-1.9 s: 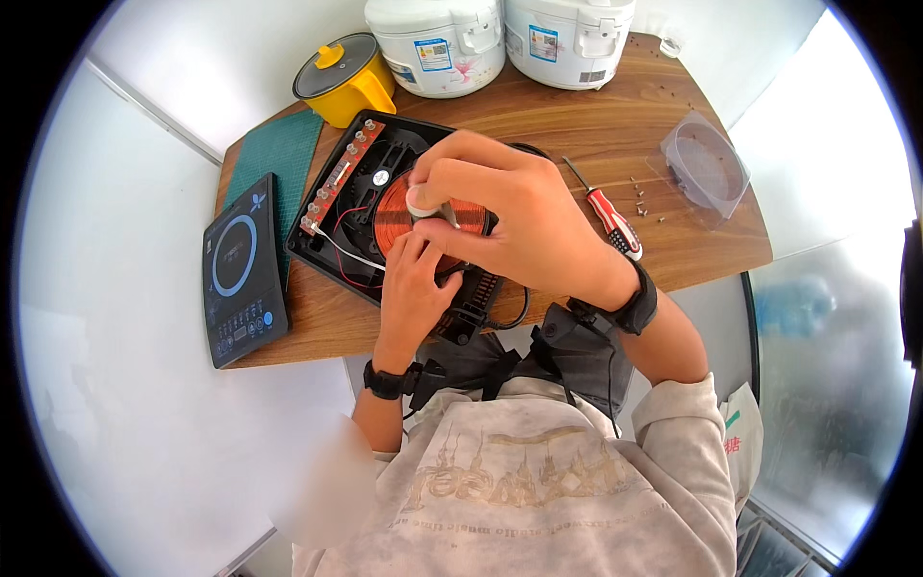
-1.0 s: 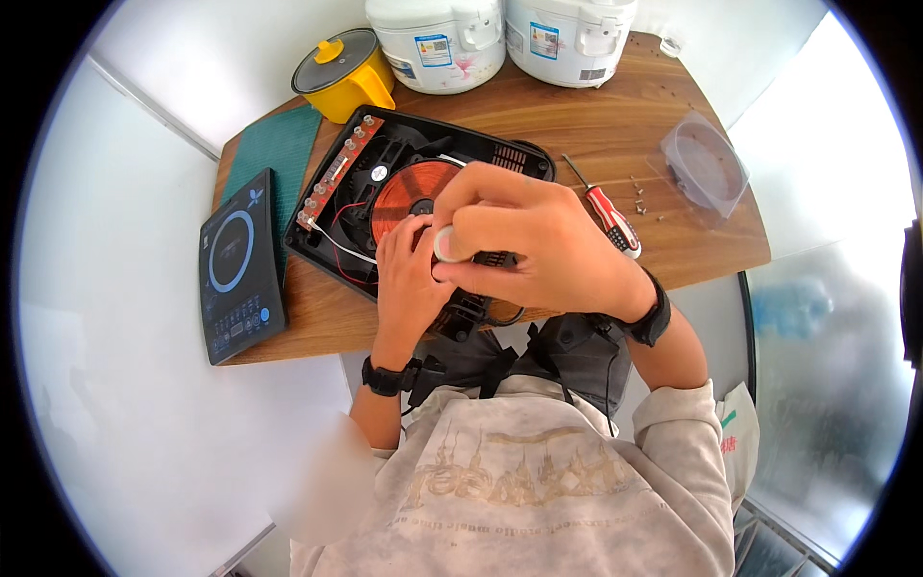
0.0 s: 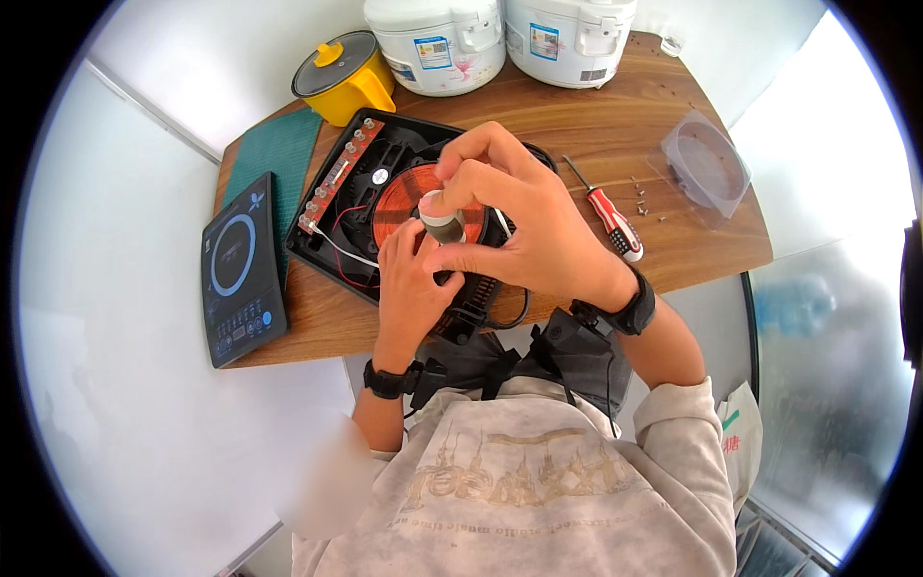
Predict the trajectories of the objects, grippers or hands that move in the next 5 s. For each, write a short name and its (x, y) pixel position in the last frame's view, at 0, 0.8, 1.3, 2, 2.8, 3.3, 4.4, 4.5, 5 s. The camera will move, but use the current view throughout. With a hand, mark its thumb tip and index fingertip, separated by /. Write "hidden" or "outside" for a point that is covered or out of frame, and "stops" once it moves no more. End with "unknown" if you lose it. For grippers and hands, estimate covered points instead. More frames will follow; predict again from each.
gray and white screwdriver: (444, 222) (445, 236) (449, 217) (449, 230) (443, 226) (444, 222) (459, 242) (465, 238) (465, 231)
right hand: (444, 242)/(438, 209) (444, 253)/(448, 223) (441, 237)/(447, 203) (456, 256)/(458, 228) (445, 261)/(446, 231) (444, 253)/(446, 220) (456, 261)/(447, 232) (458, 259)/(453, 227) (467, 246)/(453, 221)

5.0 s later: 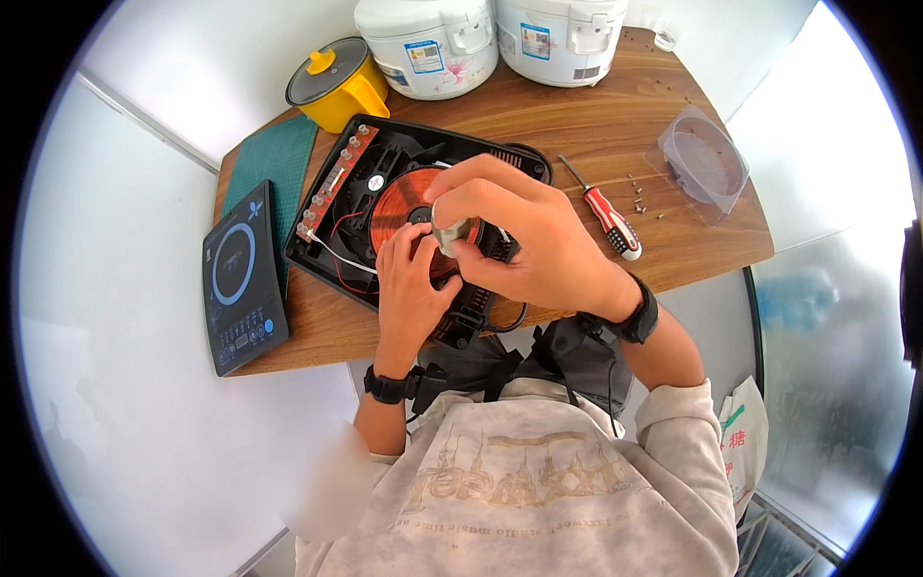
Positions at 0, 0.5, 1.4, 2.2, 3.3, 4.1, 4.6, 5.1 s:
gray and white screwdriver: (454, 235) (474, 233) (529, 209) (541, 269) (546, 265) (521, 261) (490, 203) (414, 208)
left hand: (451, 276)/(438, 239) (454, 275)/(441, 238) (461, 279)/(454, 242) (464, 278)/(459, 250) (449, 275)/(459, 247) (452, 275)/(460, 248) (453, 275)/(451, 246) (452, 277)/(453, 254)
right hand: (457, 249)/(441, 226) (455, 252)/(447, 214) (490, 211)/(533, 184) (526, 282)/(562, 262) (540, 271)/(565, 258) (492, 291)/(487, 275) (476, 213)/(488, 165) (408, 219)/(413, 176)

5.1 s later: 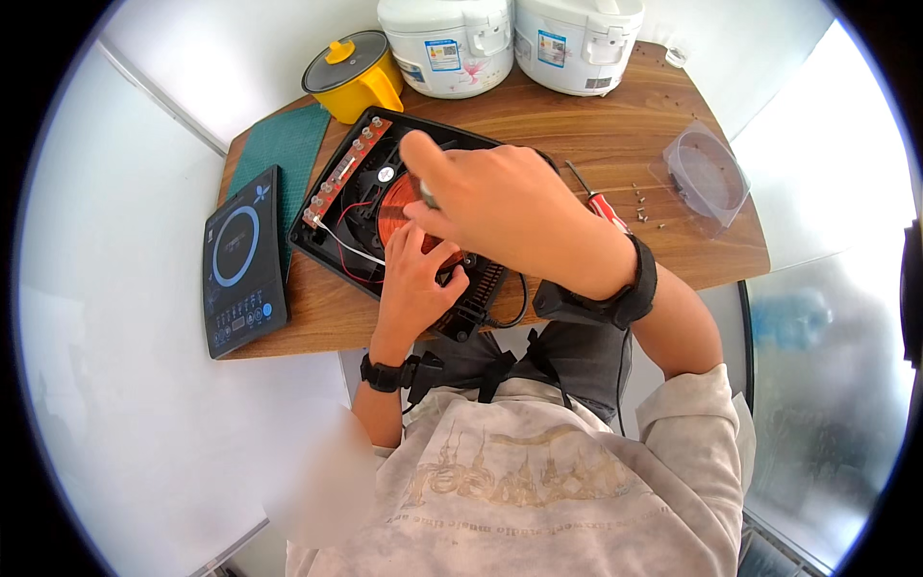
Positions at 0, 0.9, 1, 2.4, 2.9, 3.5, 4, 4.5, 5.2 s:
gray and white screwdriver: (428, 196) (442, 216) (445, 216) (441, 213) (438, 228) (454, 224) (462, 212) (455, 226) (444, 219)
right hand: (421, 208)/(430, 166) (429, 242)/(426, 206) (431, 244)/(427, 207) (448, 228)/(428, 198) (440, 249)/(425, 219) (448, 242)/(438, 219) (456, 231)/(450, 196) (456, 236)/(440, 209) (450, 238)/(435, 211)

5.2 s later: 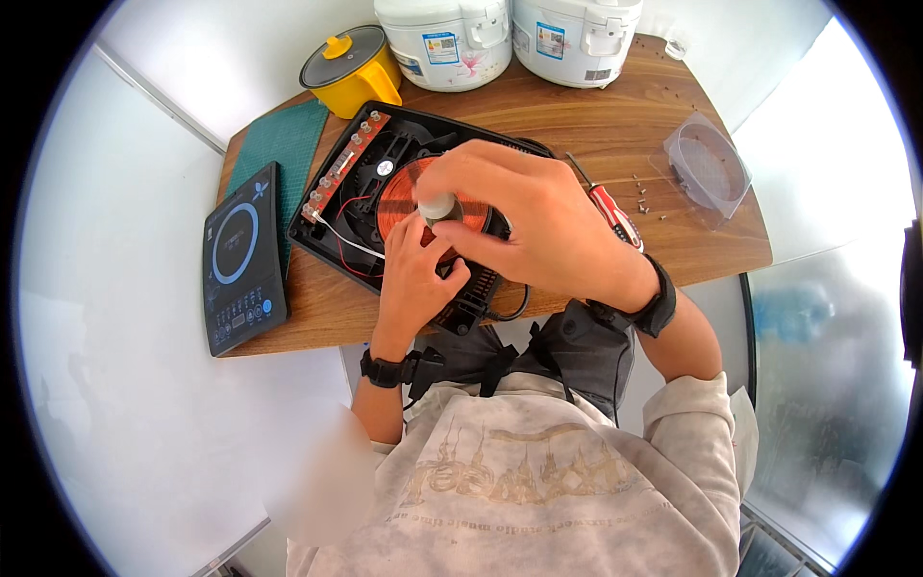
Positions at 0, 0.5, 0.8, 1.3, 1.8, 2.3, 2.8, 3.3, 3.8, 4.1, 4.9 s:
gray and white screwdriver: (441, 211) (449, 205) (448, 228) (445, 213) (446, 204) (455, 206) (448, 218) (504, 191) (587, 223) (588, 230) (575, 238)
right hand: (448, 230)/(431, 203) (449, 227)/(436, 197) (442, 236)/(423, 209) (448, 220)/(432, 193) (451, 217)/(442, 191) (449, 224)/(442, 195) (442, 239)/(430, 211) (481, 218)/(494, 163) (575, 214)/(613, 198) (579, 220)/(613, 206) (566, 234)/(601, 218)

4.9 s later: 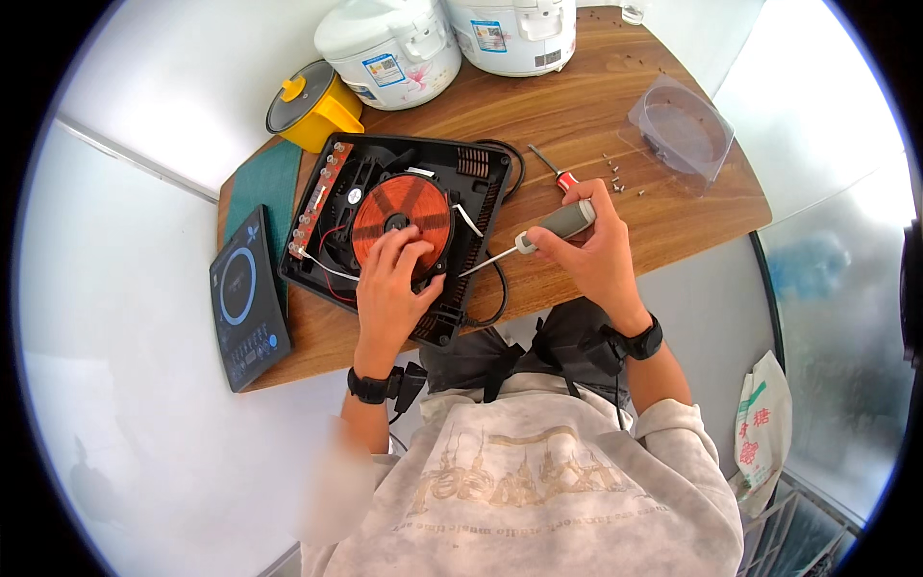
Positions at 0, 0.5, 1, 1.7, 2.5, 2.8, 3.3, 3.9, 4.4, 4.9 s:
gray and white screwdriver: (542, 232) (536, 237) (507, 276) (510, 268) (505, 282) (498, 294) stops
left hand: (432, 278)/(427, 243) (432, 280)/(424, 237) (435, 278)/(423, 237) (446, 278)/(427, 237) (457, 265)/(434, 228) stops
right hand: (531, 230)/(567, 207) (530, 241)/(556, 210) (505, 289)/(521, 272) (510, 282)/(524, 261) (509, 290)/(516, 281) (503, 302)/(508, 283) (502, 292)/(512, 274) (499, 294)/(508, 276) (497, 301)/(503, 283) (501, 297)/(510, 280)

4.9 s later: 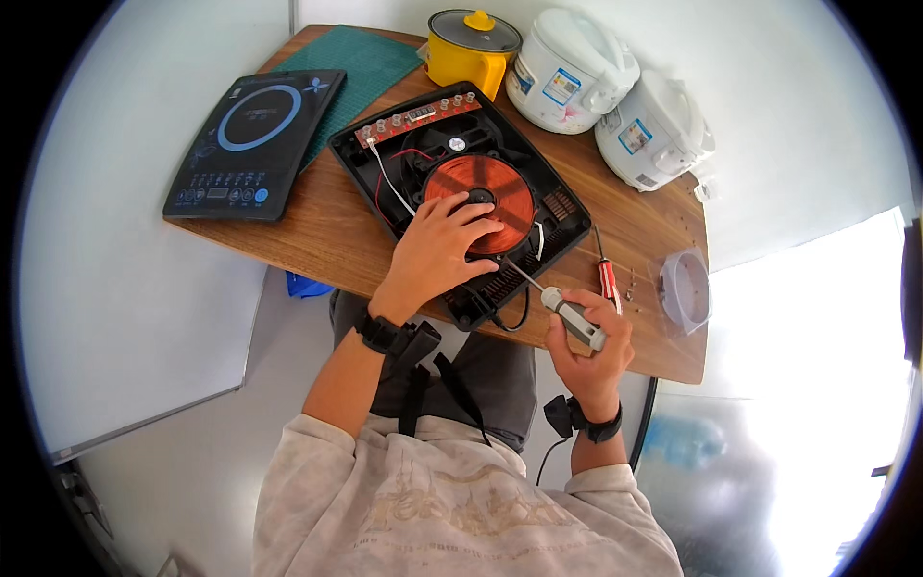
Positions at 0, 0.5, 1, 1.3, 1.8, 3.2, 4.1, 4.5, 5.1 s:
gray and white screwdriver: (562, 309) (564, 307) (562, 306) (569, 303) (566, 308) (549, 302) (551, 279) (570, 264) (569, 216)
right hand: (549, 317)/(586, 311) (550, 315)/(588, 309) (548, 312)/(584, 308) (554, 310)/(591, 309) (551, 314)/(590, 311) (535, 312)/(563, 303) (551, 274)/(579, 276) (570, 270)/(598, 255) (569, 210)/(598, 185)

